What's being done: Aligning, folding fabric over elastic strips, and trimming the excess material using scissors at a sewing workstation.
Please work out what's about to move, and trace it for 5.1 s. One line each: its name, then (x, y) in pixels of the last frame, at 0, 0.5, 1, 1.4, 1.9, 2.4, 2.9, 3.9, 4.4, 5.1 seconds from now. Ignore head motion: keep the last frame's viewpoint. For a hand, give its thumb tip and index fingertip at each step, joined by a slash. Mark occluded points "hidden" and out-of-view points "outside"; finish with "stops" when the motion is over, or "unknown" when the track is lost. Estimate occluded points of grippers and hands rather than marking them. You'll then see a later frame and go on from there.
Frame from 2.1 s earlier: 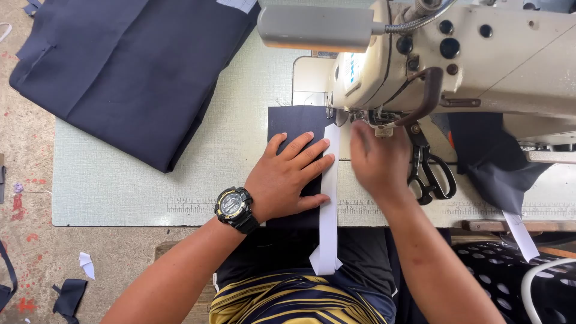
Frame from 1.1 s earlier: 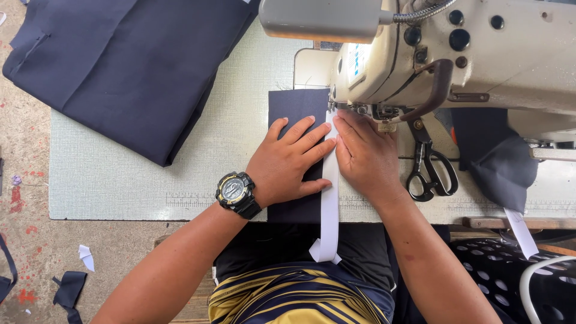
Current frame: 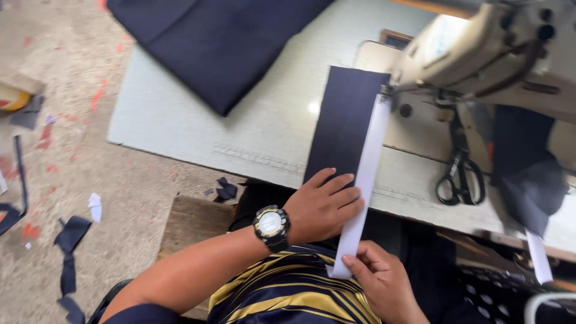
long navy fabric strip: (340, 140) (348, 156) (339, 159) (338, 160) (342, 146) (350, 116) (349, 124) (345, 129) (346, 126) (359, 90)
white elastic strip: (358, 202) (390, 216) (370, 211) (367, 206) (364, 201) (372, 164) (387, 163) (371, 163) (373, 160) (386, 118)
left hand: (351, 215)/(359, 204) (368, 234)/(384, 215) (346, 220)/(360, 201) (347, 217)/(356, 204) (361, 184)/(366, 171) (366, 157)/(374, 138) (355, 177)/(367, 155) (340, 207)/(352, 198) (347, 197)/(360, 186) (360, 150)/(377, 134)
right hand: (346, 258)/(342, 262) (383, 200)/(382, 193) (365, 204)/(365, 198) (364, 207)/(361, 197) (363, 210)/(360, 195) (369, 173)/(368, 166) (391, 178)/(386, 170) (363, 204)/(361, 197) (361, 207)/(361, 195) (377, 153)/(375, 145)

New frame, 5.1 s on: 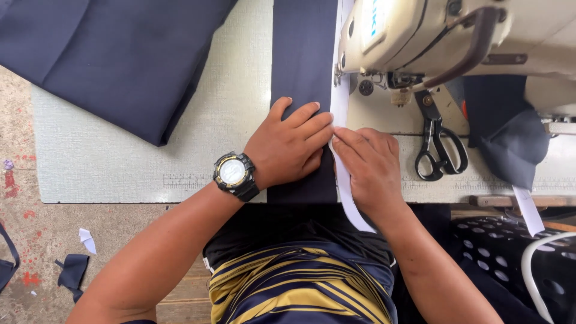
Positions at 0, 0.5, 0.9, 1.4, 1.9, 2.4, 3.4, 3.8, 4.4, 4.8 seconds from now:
long navy fabric strip: (302, 81) (299, 64) (291, 65) (292, 63) (291, 60) (291, 63) (301, 88) (300, 88) (302, 77) (303, 64)
white elastic strip: (339, 108) (333, 105) (323, 122) (325, 120) (327, 116) (327, 119) (337, 118) (337, 116) (340, 111) (338, 96)
left hand: (320, 147)/(335, 125) (322, 181)/(330, 155) (320, 196)/(325, 173) (320, 197)/(324, 175) (320, 198)/(323, 175) (320, 199)/(324, 176) (323, 217)/(332, 192) (322, 220)/(328, 204) (326, 185)/(334, 168) (328, 162)/(336, 143)
right hand: (337, 151)/(335, 140) (342, 180)/(331, 162) (332, 204)/(326, 181) (329, 198)/(326, 181) (330, 196)/(327, 181) (329, 197)/(328, 181) (345, 202)/(343, 189) (336, 203)/(330, 195) (337, 206)/(329, 195) (332, 178)/(330, 169)

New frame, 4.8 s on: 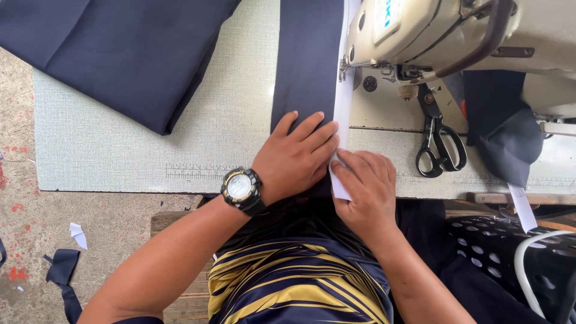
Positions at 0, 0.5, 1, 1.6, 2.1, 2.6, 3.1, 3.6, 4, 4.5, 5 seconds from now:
long navy fabric strip: (309, 59) (308, 52) (309, 61) (307, 59) (312, 44) (309, 37) (311, 23) (309, 24) (311, 32) (308, 35) (304, 25)
white elastic strip: (344, 90) (345, 76) (345, 84) (344, 81) (346, 52) (347, 26) (348, 15) outside stops
black tailor scissors: (434, 123) (434, 123) (434, 123) (434, 123) (434, 123) (434, 123) (434, 123) (434, 123) (435, 133) (405, 135) (376, 112)
left hand: (330, 157)/(338, 138) (329, 153)/(339, 129) (325, 173)/(334, 144) (324, 186)/(331, 168) (326, 134)/(338, 113) (323, 141)/(336, 117) (329, 101)/(338, 79) (334, 119)/(338, 94) (325, 137)/(330, 128) (319, 133)/(322, 132) (317, 133)/(320, 134)
right hand: (334, 172)/(332, 164) (339, 167)/(335, 158) (340, 174)/(337, 167) (329, 182)/(335, 169) (333, 129)/(340, 118) (335, 130)/(343, 113) (341, 97)/(348, 79) (350, 115)/(354, 98) (440, 170)/(447, 139) (445, 171)/(423, 140) (422, 139)/(397, 112)

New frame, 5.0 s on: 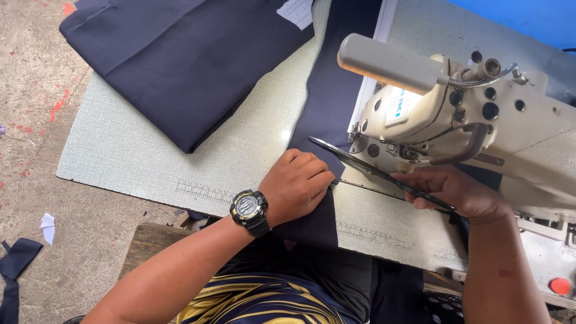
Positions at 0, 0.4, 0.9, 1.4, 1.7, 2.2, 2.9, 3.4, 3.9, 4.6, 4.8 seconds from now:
long navy fabric strip: (333, 90) (333, 74) (345, 86) stops
black tailor scissors: (378, 172) (359, 168) (343, 237) (420, 197) stops
long navy fabric strip: (481, 177) (481, 177) (481, 177) (481, 177) (531, 198) (425, 226) (358, 211) (355, 200) (342, 190) (344, 188) (355, 190)
white elastic strip: (497, 290) (497, 290) (497, 290) (497, 290) (497, 290) (497, 290) (497, 290) (497, 290) (497, 290) (497, 290) (490, 223)
short navy fabric offcut: (311, 221) (311, 218) (200, 232) (134, 240) (141, 227) (182, 214) stops
left hand: (327, 179)/(329, 180) (326, 184)/(328, 184) (240, 222)/(226, 241) (141, 224)/(135, 217) (183, 232)/(182, 221) (315, 264)/(320, 251) (329, 220)/(332, 204) (329, 208)/(332, 192) (339, 186)/(336, 158) (336, 176)/(335, 154) (344, 191)/(345, 171)
right hand: (414, 205)/(395, 176) (391, 194)/(372, 169) (374, 280)/(362, 243) (422, 229)/(428, 209) (481, 188)/(494, 177) (340, 229)/(343, 235) (346, 164)/(360, 152) (367, 164)/(376, 152) (352, 190)/(364, 177) (484, 221)/(499, 218) (492, 241)/(485, 242)

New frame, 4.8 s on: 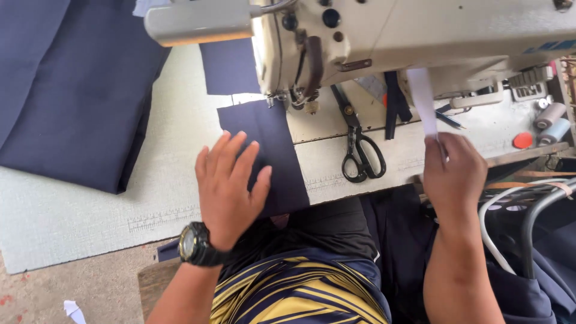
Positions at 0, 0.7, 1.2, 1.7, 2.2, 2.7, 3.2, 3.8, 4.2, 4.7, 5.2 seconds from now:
long navy fabric strip: (268, 162) (256, 159) (256, 159) (251, 165) (249, 165) (249, 166) (244, 167) (242, 161) (239, 155) (239, 172) (243, 175)
white elastic strip: (429, 121) (273, 236) (293, 221) (287, 215) (290, 211) (292, 212) (285, 215) (283, 206) (280, 210) (280, 224) (293, 228)
left hand: (267, 166)/(258, 147) (262, 159)/(272, 167) (286, 141)/(285, 128) (284, 163)/(273, 137) (285, 164)/(274, 136) (287, 166)/(276, 134) (280, 167)/(270, 131) (280, 161)/(269, 125) (275, 172)/(273, 142) (294, 245)/(296, 220) (282, 230)/(283, 213)
right hand: (432, 139)/(429, 142) (286, 261)/(292, 265) (301, 223)/(302, 210) (297, 224)/(298, 215) (300, 218)/(301, 210) (305, 217)/(305, 205) (298, 220)/(297, 207) (299, 223)/(299, 211) (300, 238)/(298, 229) (308, 198)/(293, 189) (298, 203)/(291, 200)

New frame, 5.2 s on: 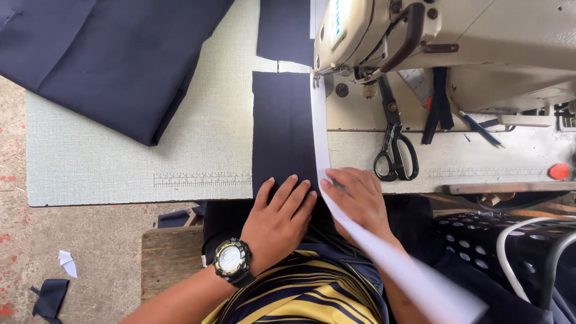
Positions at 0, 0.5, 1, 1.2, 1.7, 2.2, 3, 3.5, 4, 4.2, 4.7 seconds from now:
long navy fabric strip: (284, 148) (282, 147) (283, 129) (283, 107) (282, 100) (281, 116) (281, 95) (282, 85) (282, 96) stops
white elastic strip: (335, 207) (320, 200) (321, 190) (321, 179) (318, 155) (317, 151) (316, 118) (317, 106) (318, 113) stops
left hand: (310, 212)/(314, 195) (306, 209)/(310, 199) (313, 166)/(315, 150) (312, 148)/(315, 131) (309, 152)/(309, 121) (306, 214)/(313, 193) (301, 182)/(306, 169) (302, 157)/(308, 140) (300, 201)/(311, 183) (300, 205)/(310, 188) (301, 205)/(308, 191)
right hand: (329, 189)/(323, 184) (325, 199)/(313, 191) (321, 188)/(311, 179) (317, 169)/(311, 161) (317, 165)/(315, 161) (323, 194)/(315, 191) (317, 169)/(314, 166) (317, 144)/(314, 139) (321, 194)/(315, 187) stops

